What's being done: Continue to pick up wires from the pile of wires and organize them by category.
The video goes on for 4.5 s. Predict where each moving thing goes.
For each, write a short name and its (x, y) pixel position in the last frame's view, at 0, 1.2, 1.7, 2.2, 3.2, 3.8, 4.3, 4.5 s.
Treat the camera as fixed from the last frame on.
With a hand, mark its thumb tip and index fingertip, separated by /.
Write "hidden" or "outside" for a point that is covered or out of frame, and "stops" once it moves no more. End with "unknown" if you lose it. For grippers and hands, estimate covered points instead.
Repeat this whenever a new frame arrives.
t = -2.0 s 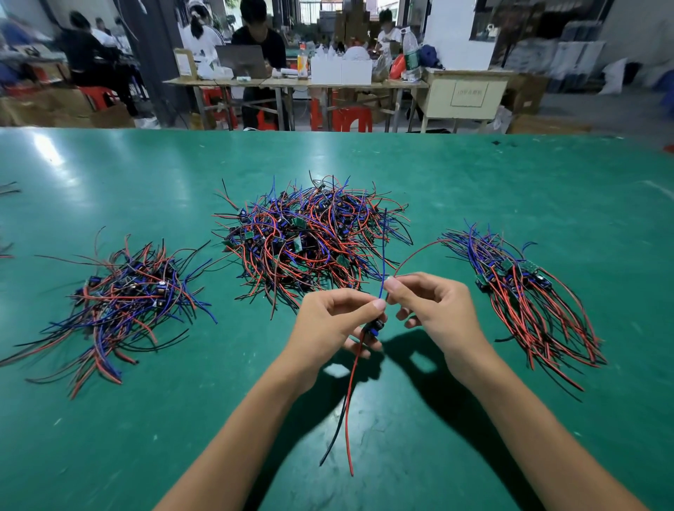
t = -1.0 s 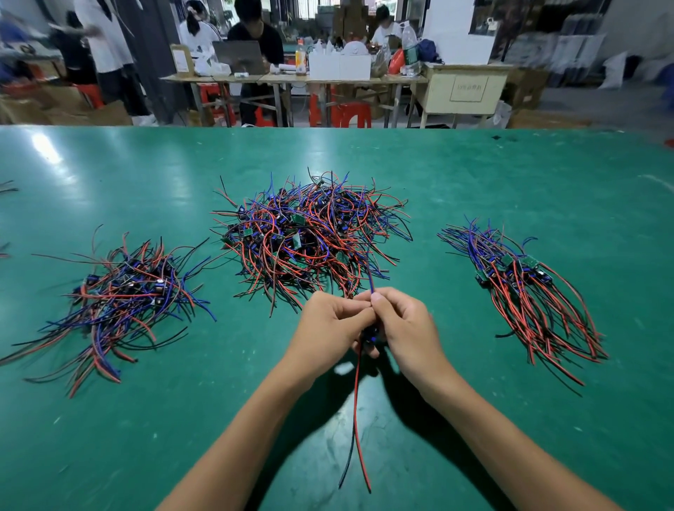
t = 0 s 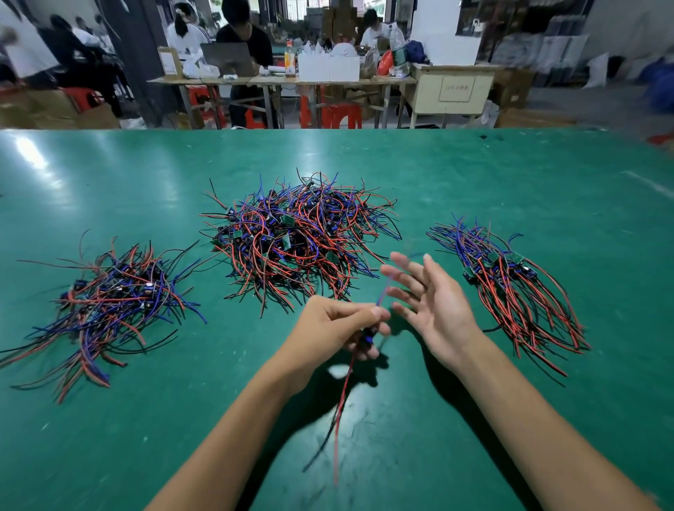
small circuit board with red, black and blue wires: (365, 337) (382, 271) (357, 314) (347, 316) (350, 340) (371, 287) (412, 266) (411, 266)
left hand: (377, 313)/(389, 318) (370, 291)/(366, 279) (364, 293)/(374, 291) (361, 296)/(369, 308) (373, 331)/(365, 345) (355, 307)/(362, 311) (336, 286)/(345, 303) (336, 285)/(341, 311)
right hand: (418, 258)/(391, 259) (385, 265)/(376, 267) (361, 287)/(361, 285) (362, 285)/(345, 285) (419, 262)/(407, 260) (403, 254)/(387, 257) (451, 241)/(433, 240) (450, 241)/(432, 240)

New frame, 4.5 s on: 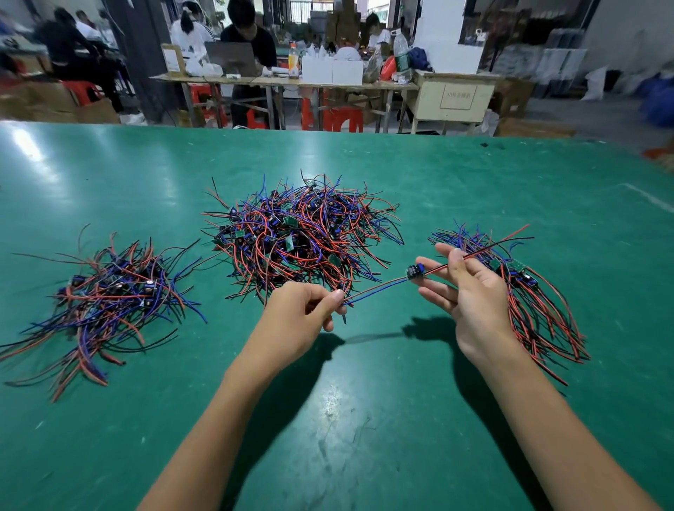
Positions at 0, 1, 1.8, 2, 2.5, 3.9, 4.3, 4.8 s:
small circuit board with red, black and blue wires: (416, 272) (413, 262) (423, 265) (427, 268) (406, 278) (515, 265) stops
left hand: (339, 289)/(344, 314) (336, 291)/(330, 305) (389, 299)/(390, 280) (382, 301)/(385, 302) (349, 277)/(349, 290) (360, 325)/(342, 308) (347, 319)/(351, 305) (347, 298)/(361, 294)
right hand: (454, 247)/(436, 246) (435, 255)/(431, 248) (440, 244)/(431, 223) (443, 248)/(436, 226) (423, 256)/(417, 251) (346, 295)/(343, 322) (362, 303)/(352, 315) (389, 280)/(371, 323)

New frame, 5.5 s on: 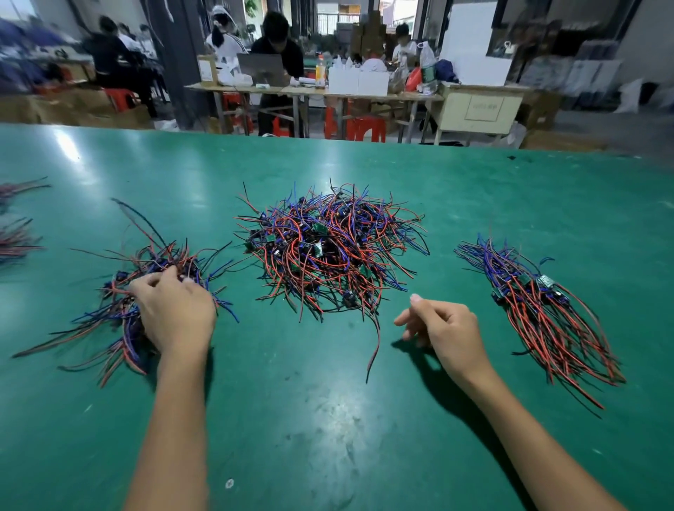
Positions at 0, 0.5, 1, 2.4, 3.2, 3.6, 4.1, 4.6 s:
small circuit board with red, black and blue wires: (350, 300) (357, 304) (404, 310) hidden hidden hidden hidden hidden
small circuit board with red, black and blue wires: hidden hidden hidden (374, 303) (171, 274) hidden hidden hidden
small circuit board with red, black and blue wires: hidden hidden hidden hidden hidden (364, 281) (361, 287) (405, 287)
left hand: (184, 281)/(169, 275) (213, 301)/(209, 293) (397, 318)/(409, 284) (345, 277)/(347, 267) (188, 276)/(163, 265) (305, 276)/(313, 262) (355, 298)/(356, 272) (379, 288)/(384, 292)
right hand: (408, 293)/(397, 320) (404, 319)/(404, 321) (472, 274)/(454, 274) (372, 310)/(376, 321) (386, 299)/(392, 289) (361, 277)/(372, 273) (363, 291)/(364, 276) (426, 281)/(411, 274)

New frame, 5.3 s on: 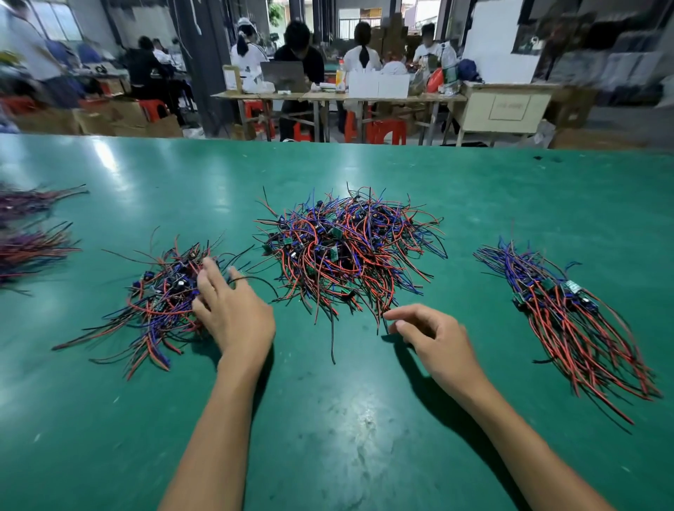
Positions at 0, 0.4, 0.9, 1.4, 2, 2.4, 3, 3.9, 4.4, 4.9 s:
small circuit board with red, black and blue wires: hidden hidden (341, 241) (369, 293) (278, 235) (197, 289) hidden hidden hidden hidden
small circuit board with red, black and blue wires: hidden hidden hidden hidden hidden hidden (327, 279) (382, 279) (383, 270) (356, 260)
small circuit board with red, black and blue wires: hidden hidden hidden hidden hidden hidden (343, 298) (384, 314) (387, 325) (440, 311)
left hand: (245, 300)/(226, 272) (259, 289)/(220, 276) (247, 265)/(238, 254) (356, 271)/(360, 269) (263, 240)/(258, 238) (220, 306)/(227, 288) (305, 291)/(303, 249) (390, 290)/(390, 273) (385, 275)/(393, 273) (354, 261)/(362, 257)
right hand: (399, 325)/(386, 320) (389, 310)/(380, 303) (335, 242)/(347, 234) (362, 298)/(367, 279) (396, 297)/(402, 284) (379, 317)/(375, 309) (369, 276)/(364, 282) (414, 288)/(398, 265) (391, 283)/(401, 261) (408, 275)/(447, 238)

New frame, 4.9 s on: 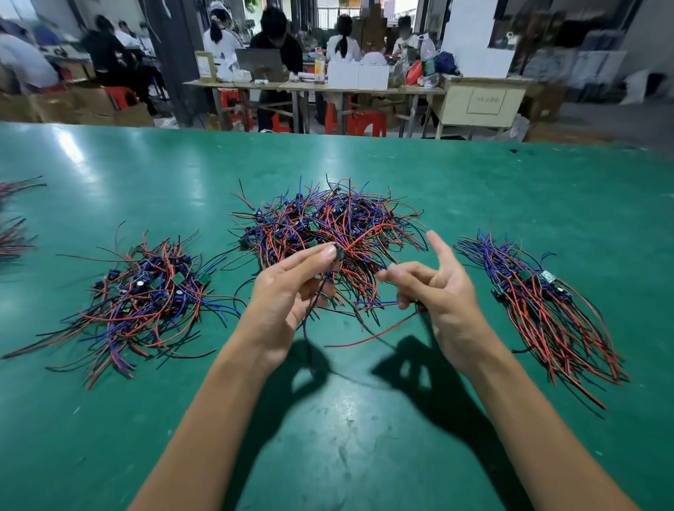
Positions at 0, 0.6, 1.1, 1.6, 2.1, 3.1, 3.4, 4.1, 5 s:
small circuit board with red, black and blue wires: (335, 254) (316, 256) (321, 254) (352, 276) (365, 292) (356, 300) (353, 313) (352, 323) (355, 268)
small circuit board with red, black and blue wires: (421, 305) (457, 369) stops
left hand: (333, 255)/(342, 250) (334, 252)/(338, 255) (326, 252)/(339, 251) (353, 266)/(370, 278) (363, 288)/(377, 291) (368, 286)/(378, 291) (374, 298)/(374, 314) (372, 306)/(378, 319) (347, 263)/(348, 260)
right hand: (389, 269)/(428, 230) (379, 302)/(397, 239) (374, 275)/(360, 281) (382, 262)/(372, 269) (373, 269)/(401, 255) (372, 280)/(352, 281) (394, 273)/(378, 269) (426, 260)/(410, 254) (368, 267)/(364, 279)

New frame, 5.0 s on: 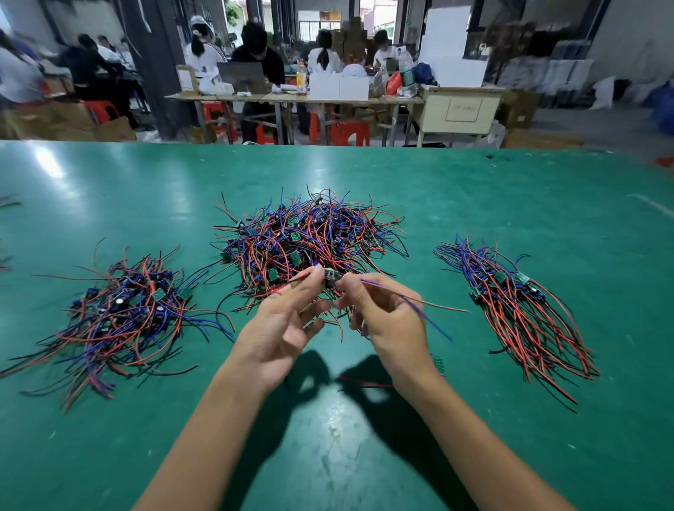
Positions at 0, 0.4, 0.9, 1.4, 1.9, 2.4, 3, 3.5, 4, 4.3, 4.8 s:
small circuit board with red, black and blue wires: (331, 278) (345, 284) (355, 320) (340, 316) (348, 331) (335, 319) (396, 276) (399, 279) (416, 279) (481, 266) (505, 279)
small circuit board with red, black and blue wires: (435, 368) (435, 368) (435, 368) (435, 368) (435, 368) (435, 368) (435, 368) (435, 368) (435, 368) (435, 368) (406, 345)
left hand: (322, 274)/(325, 270) (337, 279)/(336, 281) (358, 299)/(370, 300) (345, 297)/(358, 304) (362, 319)/(365, 331) (339, 295)/(355, 307) (323, 287)/(328, 305) (317, 294)/(317, 300) (323, 301)/(318, 294) (398, 343)/(388, 309) (397, 348)/(403, 338)
right hand: (344, 277)/(340, 288) (358, 269)/(348, 286) (352, 287)/(360, 308) (354, 285)/(336, 286) (402, 275)/(384, 274) (363, 273)/(346, 284) (430, 255)/(418, 256) (434, 255)/(420, 254) (457, 250)/(442, 253) (494, 195)/(471, 197) (472, 262)/(494, 249)

